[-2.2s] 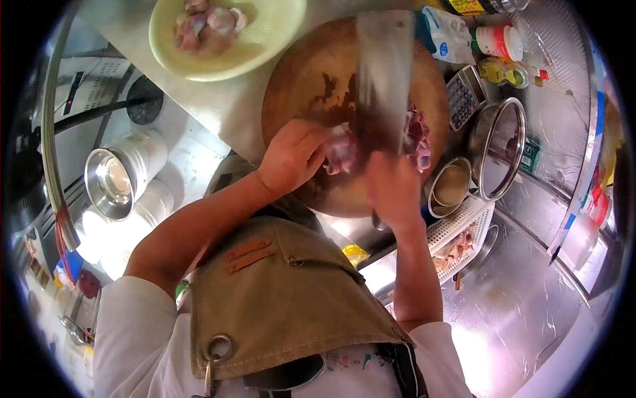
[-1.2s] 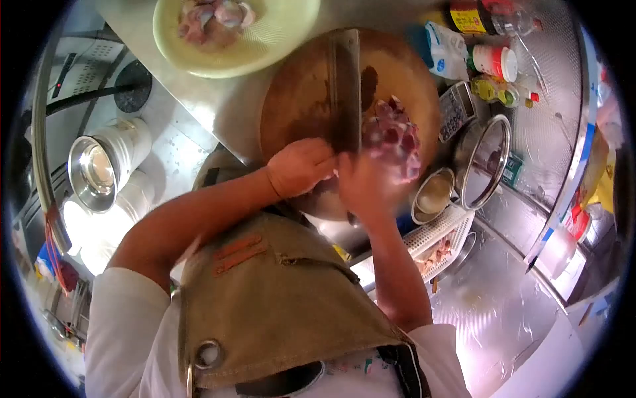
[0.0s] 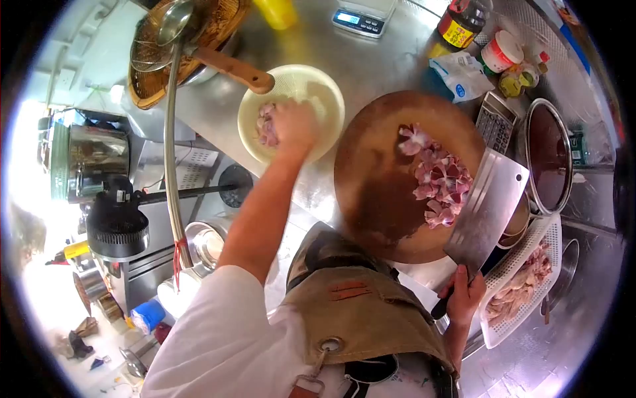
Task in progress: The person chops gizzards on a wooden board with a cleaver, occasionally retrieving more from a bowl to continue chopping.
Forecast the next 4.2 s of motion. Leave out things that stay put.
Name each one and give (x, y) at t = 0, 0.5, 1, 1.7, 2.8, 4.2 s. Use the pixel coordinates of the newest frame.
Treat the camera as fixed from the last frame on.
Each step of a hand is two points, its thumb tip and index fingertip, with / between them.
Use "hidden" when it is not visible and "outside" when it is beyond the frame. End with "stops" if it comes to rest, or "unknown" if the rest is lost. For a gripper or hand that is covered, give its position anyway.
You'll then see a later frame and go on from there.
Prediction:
steel cleaver: (484, 214) (480, 217) (451, 224) (418, 175) (393, 171) (388, 177)
raw pink gizzard: hidden (307, 113) (398, 208) (393, 214) (387, 210) (385, 214)
left hand: (312, 119)/(307, 115) (305, 101)/(306, 103) (398, 233)/(405, 224) (389, 213)/(389, 201) (387, 209)/(385, 202) (384, 216)/(380, 211)
right hand: (463, 267)/(456, 277) (458, 268)/(450, 279) (437, 273)/(433, 286) (415, 225)/(420, 233) (398, 216)/(407, 219) (400, 225)/(404, 220)

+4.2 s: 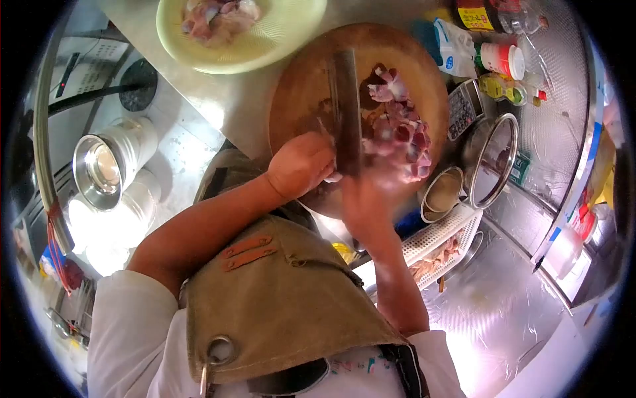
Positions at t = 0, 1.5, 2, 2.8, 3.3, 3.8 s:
steel cleaver: (346, 119) (426, 214) (405, 172) (375, 111) (362, 113) (384, 107)
raw pink gizzard: (331, 164) (333, 182) (336, 167) (335, 161) (332, 164) (334, 153)
left hand: (329, 166)/(327, 160) (325, 196)/(327, 186) (341, 177)/(322, 154) (336, 147)/(341, 143) (333, 151)/(336, 144) (319, 153)/(327, 143)
right hand: (346, 182)/(351, 177) (398, 245)/(388, 253) (383, 219)/(376, 228) (358, 170)/(365, 178) (350, 169)/(358, 173) (360, 165)/(364, 172)

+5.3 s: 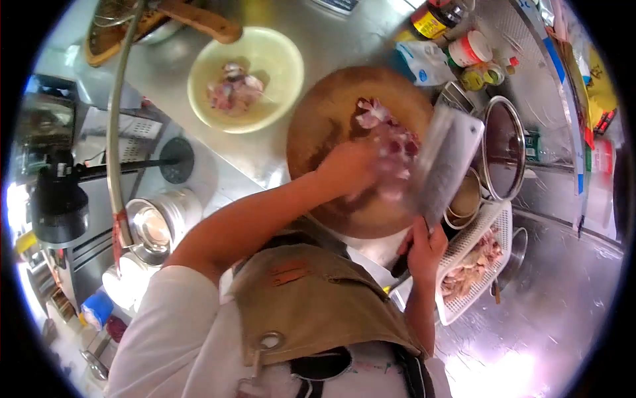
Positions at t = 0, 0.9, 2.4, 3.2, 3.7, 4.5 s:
steel cleaver: (445, 169) (440, 198) (422, 203) (372, 150) (364, 149) (359, 147)
raw pink gizzard: (379, 157) hidden (388, 117) stops
raw pink gizzard: hidden (246, 89) (363, 183) (355, 192) (352, 192) (351, 187)
left hand: (378, 175)/(378, 167) (260, 71)/(257, 76) (362, 209)/(369, 201) (352, 183)/(355, 173) (350, 185)/(351, 175) (349, 184)/(349, 179)
right hand: (421, 217)/(412, 229) (418, 241)/(410, 254) (407, 246)/(402, 256) (368, 203)/(374, 204) (364, 195)/(370, 196) (366, 205)/(367, 202)

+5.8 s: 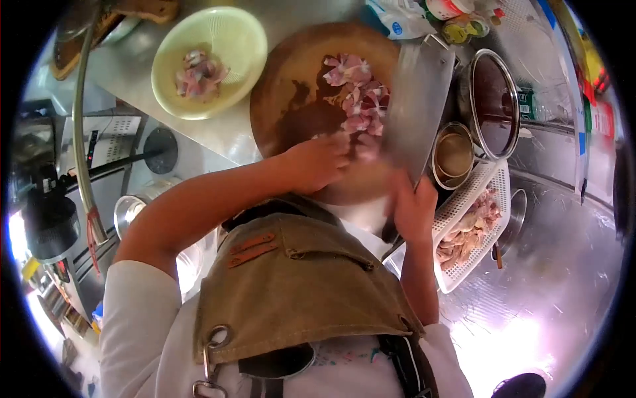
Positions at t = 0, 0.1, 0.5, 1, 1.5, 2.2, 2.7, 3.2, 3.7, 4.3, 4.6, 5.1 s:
steel cleaver: (417, 114) (420, 140) (401, 161) (352, 121) (328, 96) (315, 96) (335, 87) (308, 103) (314, 95) (435, 124) (435, 154) (412, 152)
raw pink gizzard: (338, 144) (335, 144) (318, 160) (321, 162) (324, 156) (323, 160) (323, 150) (323, 156) (327, 159) (332, 148) (338, 121) (349, 75)
left hand: (328, 176)/(336, 174) (320, 169)/(323, 166) (346, 165)/(330, 168) (325, 156)/(322, 139) (316, 141)/(316, 131) (312, 147)/(312, 135) (305, 151)/(308, 138) (307, 151)/(305, 144) (312, 164)/(312, 156) (332, 148)/(323, 140) (326, 75)/(321, 53) (207, 58)/(202, 52)
right hand: (399, 171)/(394, 183) (399, 192)/(395, 204) (393, 213)/(389, 224) (353, 182)/(359, 184) (337, 151)/(347, 159) (322, 143)/(335, 149) (333, 141)/(343, 145) (319, 158)/(330, 160) (318, 144)/(331, 147) (408, 182)/(402, 197) (412, 202)/(404, 218) (395, 203)/(389, 220)

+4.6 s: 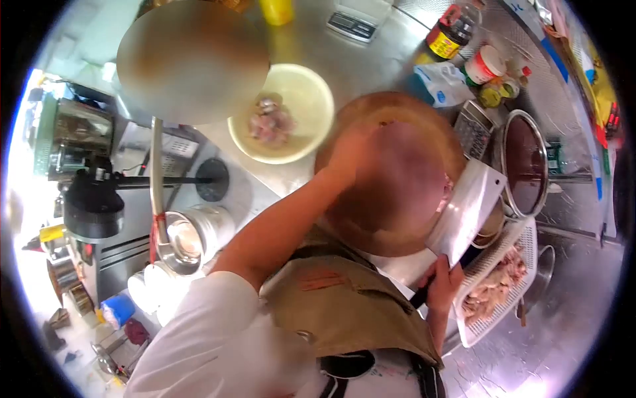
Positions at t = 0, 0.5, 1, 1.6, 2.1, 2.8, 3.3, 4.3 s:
steel cleaver: (466, 214) (446, 212) (450, 216) (397, 181) (379, 172) (380, 166) (366, 168) (430, 148)
raw pink gizzard: (387, 181) (399, 140) stops
raw pink gizzard: hidden hidden (340, 127) (379, 213) (370, 215) (366, 207) (364, 211) (368, 200)
left hand: (383, 143)/(380, 124) (278, 109)/(274, 102) (350, 128)/(340, 124) (372, 212)/(380, 203) (366, 204)/(369, 198) (363, 218)/(370, 210) (363, 211)/(362, 204) (381, 229)/(386, 223)
right hand: (443, 255)/(435, 269) (429, 255)/(422, 270) (432, 259)/(425, 274) (394, 234)/(399, 239) (380, 217)/(386, 222) (380, 203)/(386, 210) (371, 215)/(380, 221) (417, 192)/(415, 200)

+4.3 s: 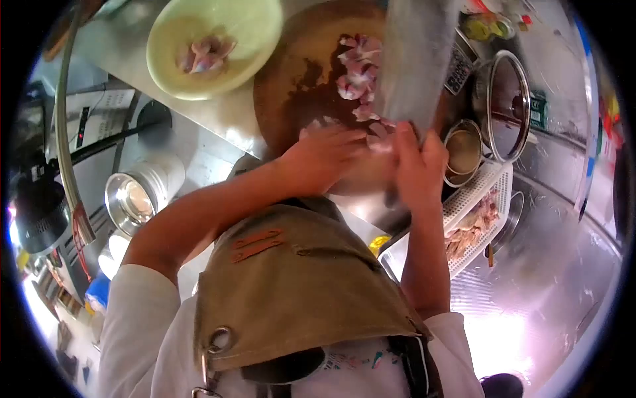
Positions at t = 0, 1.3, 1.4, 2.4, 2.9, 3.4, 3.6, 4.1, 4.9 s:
steel cleaver: (417, 70) (402, 107) (421, 123) (329, 95) (324, 82) (330, 94) (342, 82) (321, 91) (326, 71)
raw pink gizzard: (326, 131) (340, 143) (371, 149) (329, 140) (331, 147) (328, 138) (335, 136) (333, 142) (337, 143)
left hand: (344, 169)/(351, 161) (342, 151)/(336, 134) (366, 173)/(368, 151) (320, 137)/(322, 128) (325, 148)/(323, 141) (317, 149)/(319, 137) (322, 145)/(323, 134) (323, 139)/(320, 134) (322, 158)/(320, 152)
right hand: (397, 127)/(392, 136) (390, 167)/(387, 179) (404, 180)/(398, 192) (344, 153)/(356, 159) (333, 139)/(344, 141) (346, 158)/(355, 155) (348, 153)/(357, 152) (340, 148)/(350, 150) (345, 128)/(358, 134)

